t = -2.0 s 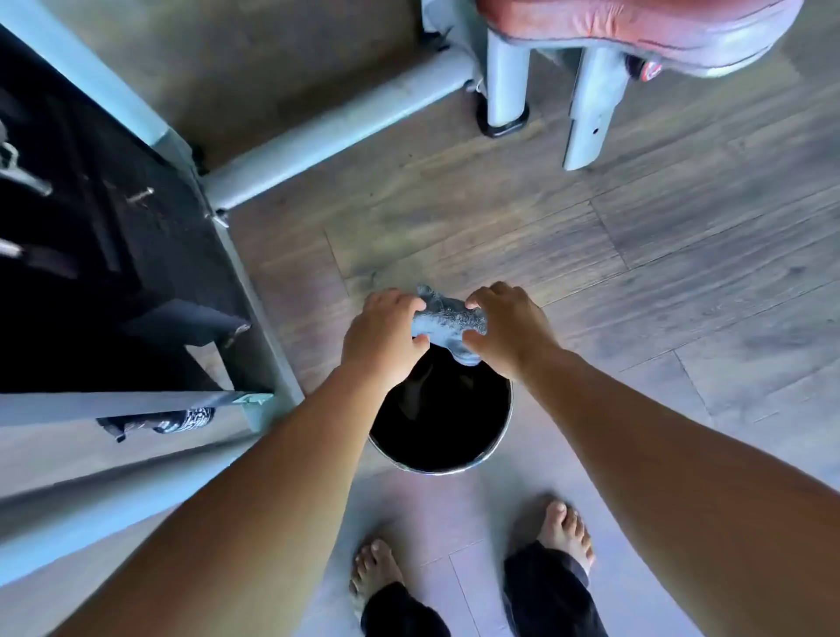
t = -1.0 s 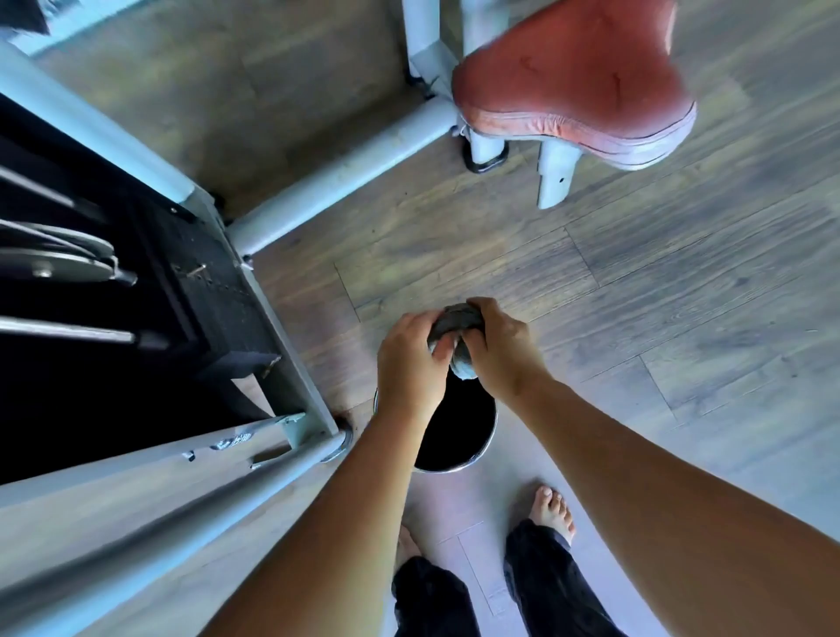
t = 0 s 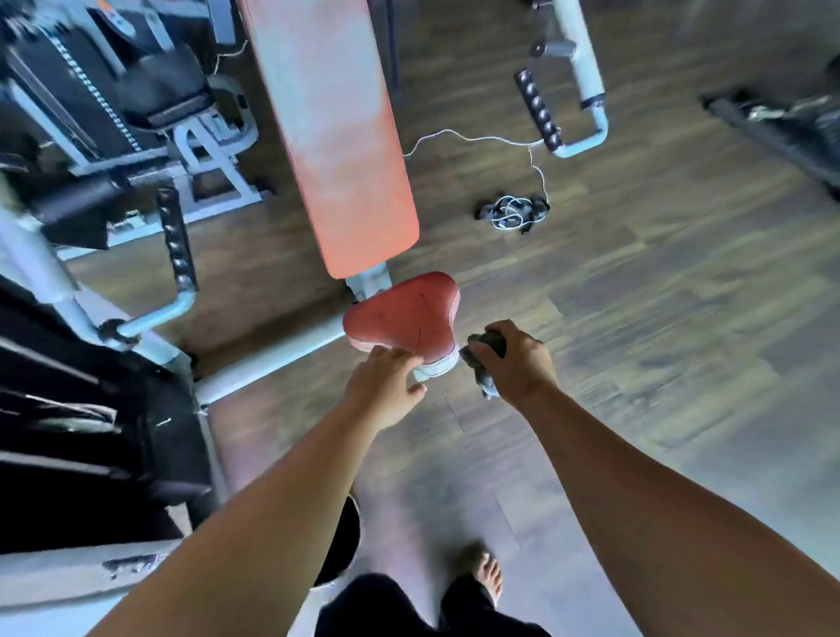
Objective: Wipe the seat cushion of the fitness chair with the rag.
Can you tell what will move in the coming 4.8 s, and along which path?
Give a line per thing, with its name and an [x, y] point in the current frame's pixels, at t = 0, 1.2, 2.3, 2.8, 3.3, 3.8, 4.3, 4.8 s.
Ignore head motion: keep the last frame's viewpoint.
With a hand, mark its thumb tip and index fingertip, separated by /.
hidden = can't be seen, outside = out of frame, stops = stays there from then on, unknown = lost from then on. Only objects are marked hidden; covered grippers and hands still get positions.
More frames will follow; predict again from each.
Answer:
gray-blue rag: [482, 360] [421, 316] [392, 312] [403, 306] [420, 294] [407, 292] [382, 312] [359, 314]
left hand: [424, 385]/[421, 358] [410, 317]/[396, 317] [380, 328]/[362, 316] [380, 327]/[362, 317] [380, 330]/[362, 319] [380, 330]/[362, 319] [375, 333]/[356, 321] [371, 340]/[345, 332]
right hand: [474, 341]/[487, 330] [418, 314]/[433, 313] [391, 311]/[388, 293] [405, 307]/[401, 292] [420, 291]/[419, 277] [409, 291]/[409, 275] [388, 313]/[382, 299] [362, 314]/[356, 300]

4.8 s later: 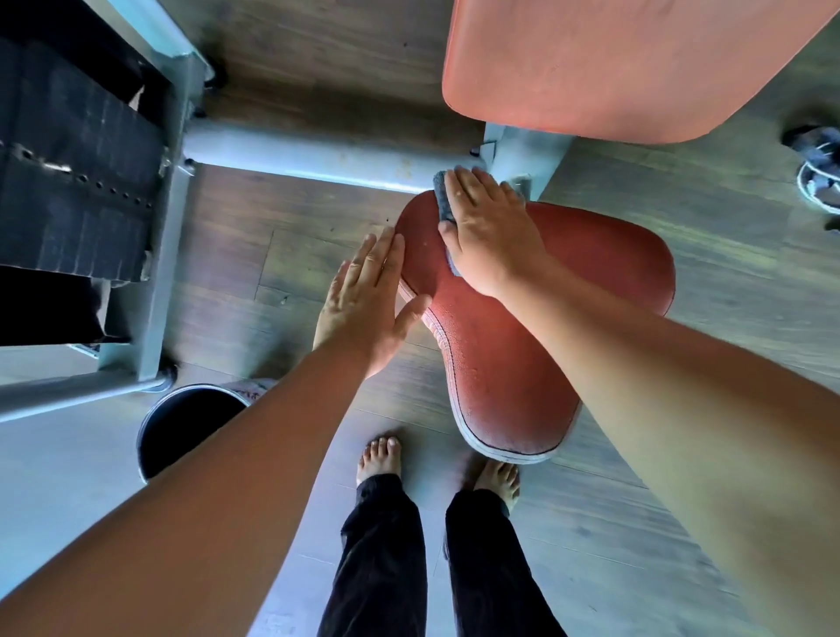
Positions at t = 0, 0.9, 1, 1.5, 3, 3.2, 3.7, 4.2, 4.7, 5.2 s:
gray-blue rag: [445, 214] [402, 217] [402, 252] [443, 323] [552, 316] [527, 290] [570, 311] [584, 278] [594, 302] [601, 376]
left hand: [423, 291]/[392, 233] [432, 313]/[385, 253] [432, 320]/[384, 260] [437, 333]/[392, 268] [467, 333]/[435, 274] [466, 332]/[435, 274] [510, 325]/[485, 267] [552, 320]/[530, 257] [561, 325]/[543, 265] [570, 341]/[549, 273]
right hand: [448, 222]/[459, 177] [405, 229]/[399, 189] [405, 264]/[395, 217] [452, 350]/[452, 296] [547, 329]/[575, 282] [529, 296]/[542, 250] [572, 318]/[586, 269] [582, 284]/[600, 236] [607, 299]/[609, 269] [613, 395]/[638, 351]

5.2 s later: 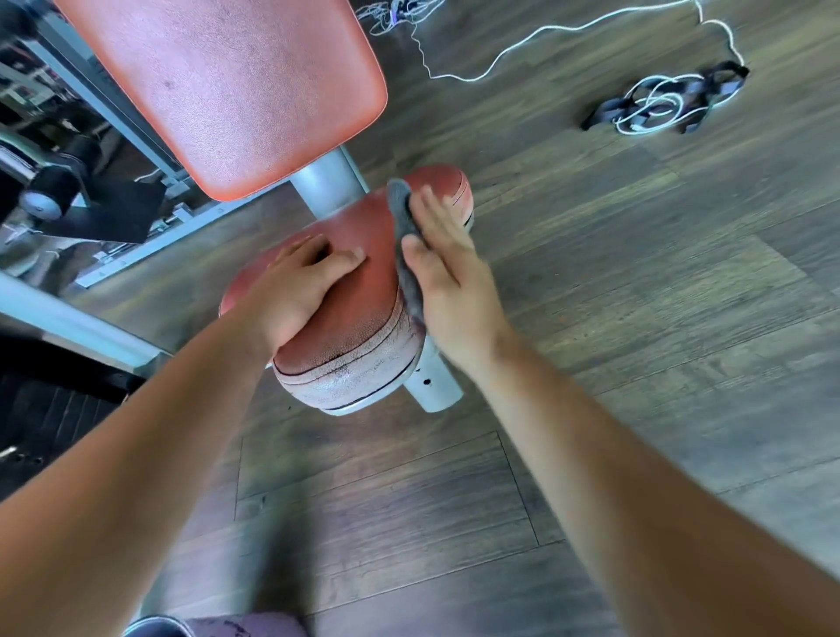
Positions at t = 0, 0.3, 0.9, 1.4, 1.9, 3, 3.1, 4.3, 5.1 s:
gray-blue rag: [404, 243] [412, 266] [405, 290] [395, 312] [406, 300] [196, 386] [215, 394] [276, 354] [260, 338]
left hand: [362, 244]/[335, 229] [362, 244]/[336, 230] [362, 245]/[337, 231] [363, 246]/[335, 228] [361, 245]/[334, 235] [161, 364]/[173, 359] [176, 384]/[182, 372] [253, 375]/[258, 352] [245, 354]/[258, 338]
right hand: [413, 240]/[420, 202] [417, 246]/[426, 212] [405, 294]/[409, 246] [405, 310]/[400, 256] [403, 302]/[399, 252] [226, 280]/[241, 269] [263, 310]/[270, 291] [292, 323]/[285, 302] [293, 321]/[282, 302]

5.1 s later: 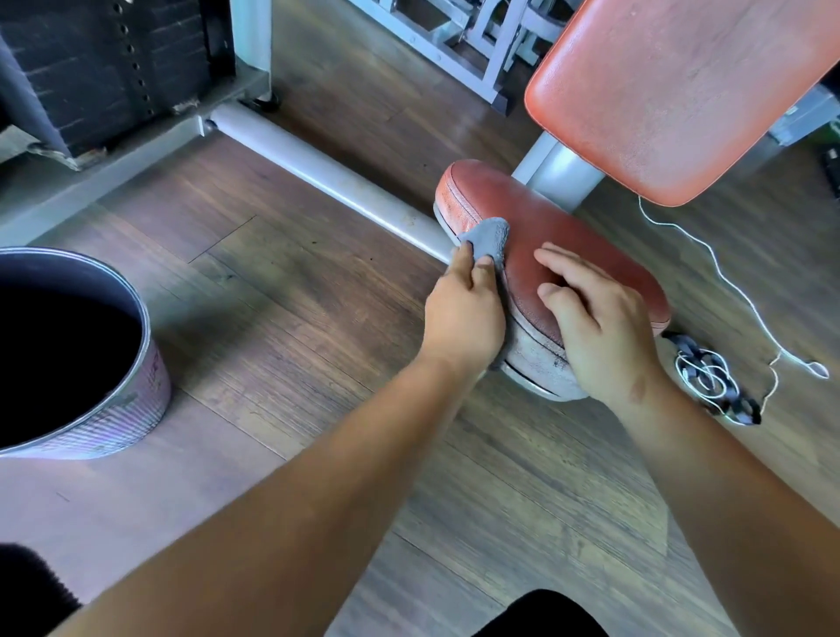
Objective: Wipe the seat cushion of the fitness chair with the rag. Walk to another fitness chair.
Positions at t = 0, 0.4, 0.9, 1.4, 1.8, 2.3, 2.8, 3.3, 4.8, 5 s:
gray-blue rag: [488, 244] [487, 247] [481, 237] [495, 253] [495, 268] [486, 295] hidden hidden hidden outside
left hand: [483, 249]/[471, 234] [483, 255]/[467, 239] [480, 253]/[485, 259] [494, 277]/[486, 256] [496, 294]/[496, 272] [476, 271]/[489, 279] unknown

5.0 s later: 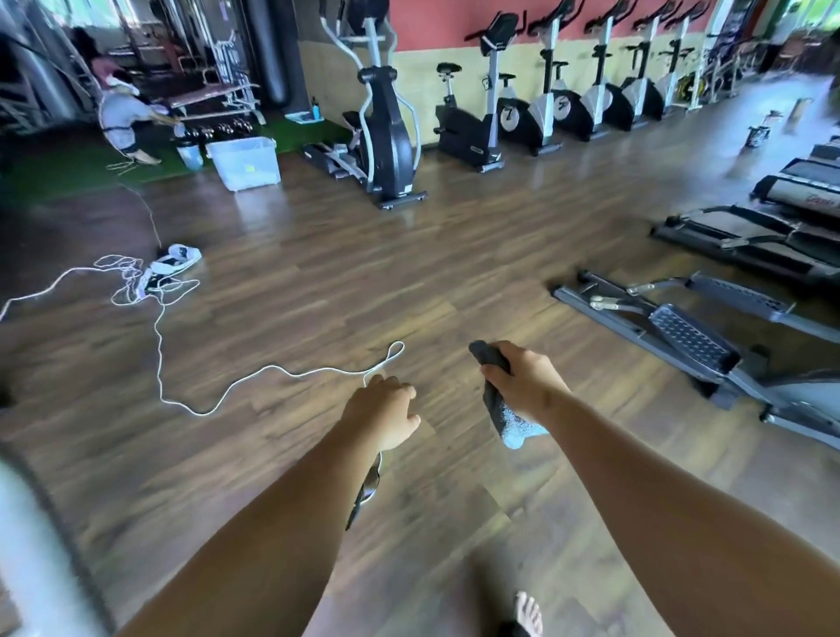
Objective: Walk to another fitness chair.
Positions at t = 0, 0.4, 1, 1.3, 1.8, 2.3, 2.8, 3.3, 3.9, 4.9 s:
gray-blue rag: [505, 405] [447, 279] [327, 210] [283, 177] [194, 164] [116, 149] [29, 148] outside outside outside
left hand: [418, 411]/[410, 390] [383, 308]/[373, 301] [290, 226]/[281, 222] [254, 200]/[244, 199] [163, 183]/[154, 182] [85, 163]/[76, 163] outside outside outside outside
right hand: [485, 360]/[482, 345] [424, 254]/[419, 252] [309, 191]/[308, 194] [266, 164]/[267, 169] [176, 154]/[180, 155] [100, 141]/[105, 142] [8, 138]/[15, 140] outside outside outside

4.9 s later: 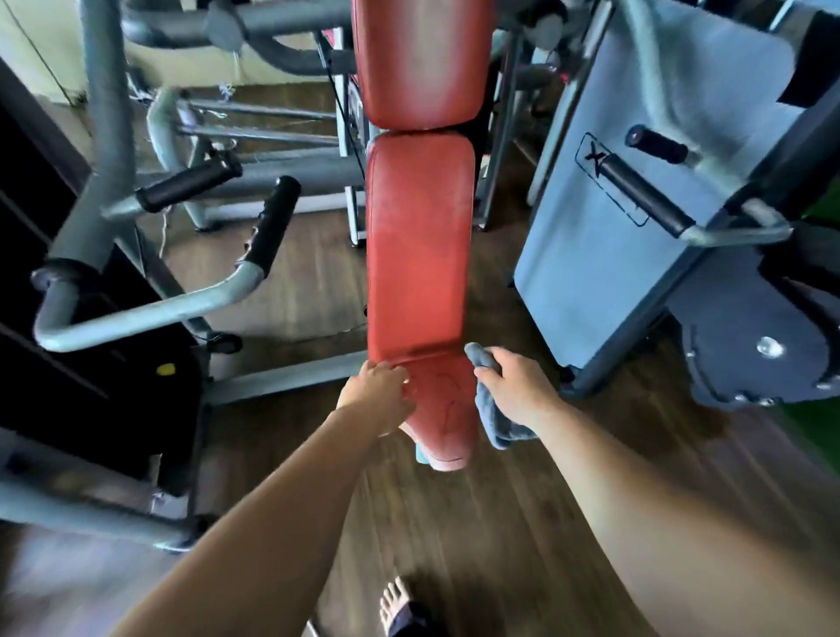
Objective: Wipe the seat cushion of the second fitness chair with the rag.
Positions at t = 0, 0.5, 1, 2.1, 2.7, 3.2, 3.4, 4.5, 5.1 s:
gray-blue rag: [491, 403] [463, 402] [431, 397] [431, 395] [443, 396] [422, 392] [394, 370] [395, 410] [392, 402]
left hand: [410, 402]/[409, 380] [426, 404]/[420, 391] [417, 404]/[395, 385] [416, 405]/[394, 388] [417, 405]/[394, 388] [405, 409]/[385, 389] [401, 410]/[381, 390] [399, 420]/[368, 405] [400, 421]/[370, 407]
right hand: [479, 368]/[477, 358] [449, 381]/[450, 374] [437, 407]/[436, 387] [442, 407]/[440, 388] [451, 397]/[449, 379] [432, 398]/[423, 384] [402, 380]/[395, 363] [410, 415]/[395, 401] [393, 396]/[377, 387]

